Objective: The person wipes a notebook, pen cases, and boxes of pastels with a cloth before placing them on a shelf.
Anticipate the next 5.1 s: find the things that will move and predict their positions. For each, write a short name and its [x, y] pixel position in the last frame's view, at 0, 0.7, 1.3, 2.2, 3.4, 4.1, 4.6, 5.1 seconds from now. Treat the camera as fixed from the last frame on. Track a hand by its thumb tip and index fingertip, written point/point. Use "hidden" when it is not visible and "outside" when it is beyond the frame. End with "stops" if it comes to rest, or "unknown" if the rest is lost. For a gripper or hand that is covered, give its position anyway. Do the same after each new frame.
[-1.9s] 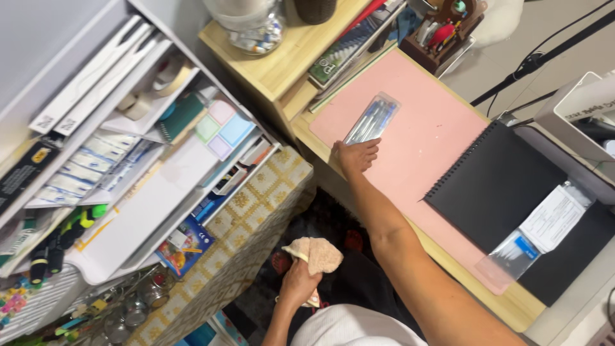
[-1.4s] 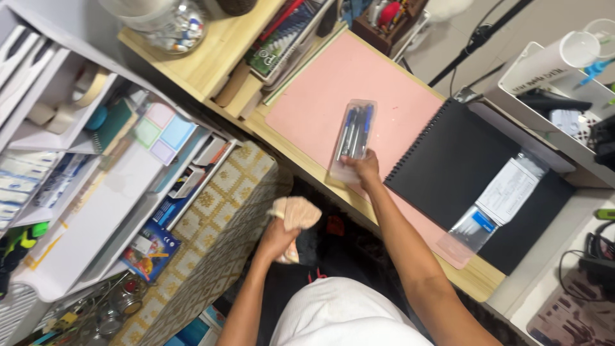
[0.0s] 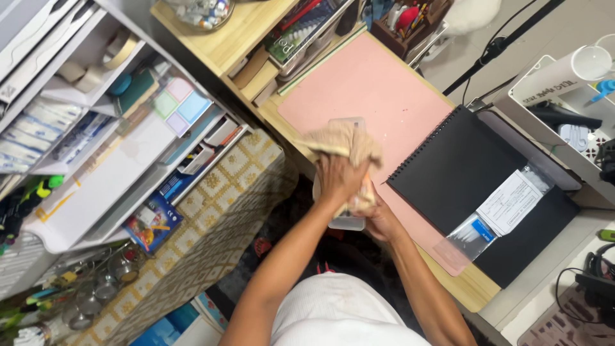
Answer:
peach cleaning cloth: [346, 154] [329, 115] [329, 163] [265, 140] [286, 170] [216, 210] [214, 298] [154, 268]
clear plastic pen case: [347, 178] [351, 169] [378, 151] [333, 164] [309, 128] [265, 199] [158, 218] [137, 212]
left hand: [368, 159]/[350, 159] [323, 115]/[340, 125] [326, 168]/[316, 165] [270, 140]/[282, 150] [292, 168]/[276, 152] [218, 209]/[214, 203] [195, 272]/[200, 287] [140, 268]/[138, 268]
right hand: [359, 200]/[356, 180] [354, 206]/[360, 173] [419, 161]/[393, 153] [381, 169]/[378, 169] [324, 152]/[327, 142] [287, 196]/[284, 185] [186, 208]/[191, 206] [167, 205]/[174, 205]

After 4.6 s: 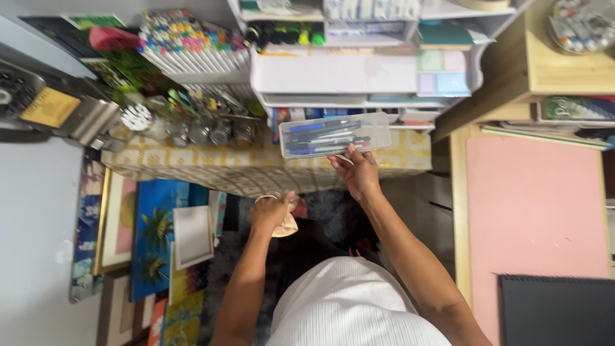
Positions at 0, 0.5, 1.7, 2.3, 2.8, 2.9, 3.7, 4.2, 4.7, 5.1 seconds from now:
peach cleaning cloth: [283, 221] [277, 161] [267, 171] [263, 178] [259, 186] [258, 189] [256, 190] [251, 205] [314, 213] [357, 253]
clear plastic pen case: [334, 136] [318, 113] [312, 100] stops
small blue oil pastel box: [286, 117] [286, 117] [286, 117] [286, 117] [286, 117] [286, 117] [299, 143] [310, 174] [438, 222] [516, 225]
left hand: [291, 191]/[275, 202] [271, 151]/[264, 149] [268, 141]/[263, 153] [264, 148]/[260, 156] [257, 154]/[254, 165] [256, 158]/[252, 169] [247, 159]/[246, 171] [239, 179]/[238, 192] [310, 186]/[308, 198] [366, 223]/[354, 231]
right hand: [352, 146]/[352, 147] [337, 129]/[337, 133] [330, 100]/[326, 109] [328, 101]/[322, 101] [329, 125]/[330, 132] [323, 139]/[321, 147] [314, 178]/[315, 168] [327, 209]/[324, 205] [428, 265]/[426, 255] [497, 255]/[495, 247]

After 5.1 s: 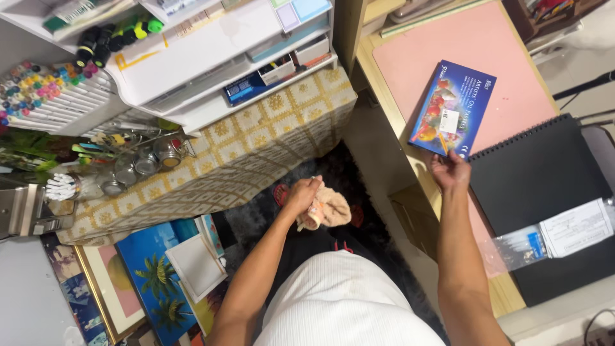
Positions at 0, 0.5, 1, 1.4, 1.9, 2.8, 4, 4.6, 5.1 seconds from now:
peach cleaning cloth: [327, 209] [293, 182] [300, 118] [306, 123] [340, 181] [453, 202] [275, 151] [267, 136] [247, 154]
small blue oil pastel box: [453, 110] [467, 104] stops
pair of white boxes of pens and supplies: [294, 61] [294, 61] [297, 64] [307, 76] [346, 117] [534, 181] stops
large blue Soft Pastel box: [248, 88] [248, 88] [248, 88] [248, 88] [248, 88] [248, 88] [248, 88] [283, 79] [271, 100]
left hand: [320, 178]/[316, 191] [278, 144]/[282, 158] [281, 83]/[270, 84] [283, 102]/[292, 108] [319, 160]/[321, 149] [464, 175]/[471, 171] [247, 134]/[255, 127] [248, 118]/[241, 105] [227, 130]/[230, 133]
right hand: [453, 146]/[449, 140] [442, 112]/[450, 104] [325, 55]/[330, 65] [338, 89]/[347, 92] [375, 158]/[380, 157] [502, 217]/[493, 219] [335, 91]/[335, 79] [347, 77]/[347, 65] [337, 87]/[331, 95]

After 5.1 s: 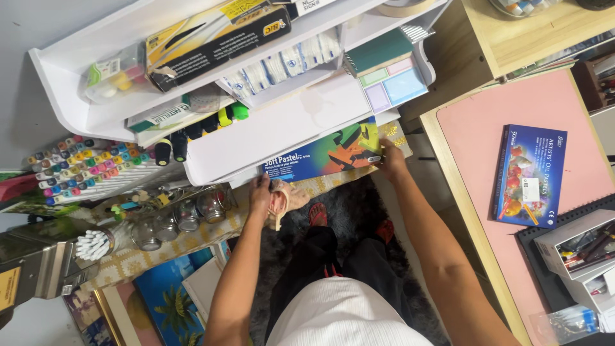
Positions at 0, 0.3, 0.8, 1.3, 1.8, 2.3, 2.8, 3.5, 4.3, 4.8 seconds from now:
peach cleaning cloth: [285, 200] [286, 213] [362, 249] [436, 198] [424, 185] [360, 206] [260, 170] [241, 184] [287, 165] hidden
large blue Soft Pastel box: [322, 154] [324, 162] [435, 203] [509, 156] [494, 146] [515, 149] stops
left hand: [266, 175]/[266, 175] [270, 189]/[276, 190] [357, 220]/[363, 219] [433, 172]/[436, 172] [421, 157]/[422, 158] [339, 183]/[348, 187] [242, 176]/[232, 173] [270, 146]/[240, 142] [286, 147]/[278, 140] [252, 128]/[240, 120]
right hand: [384, 136]/[374, 141] [381, 160]/[374, 162] [496, 229]/[485, 228] [573, 173]/[553, 176] [552, 167]/[534, 169] [511, 163]/[511, 155] [370, 156]/[365, 151] [420, 96]/[408, 96] [412, 107]/[406, 103] [400, 133]/[370, 126]

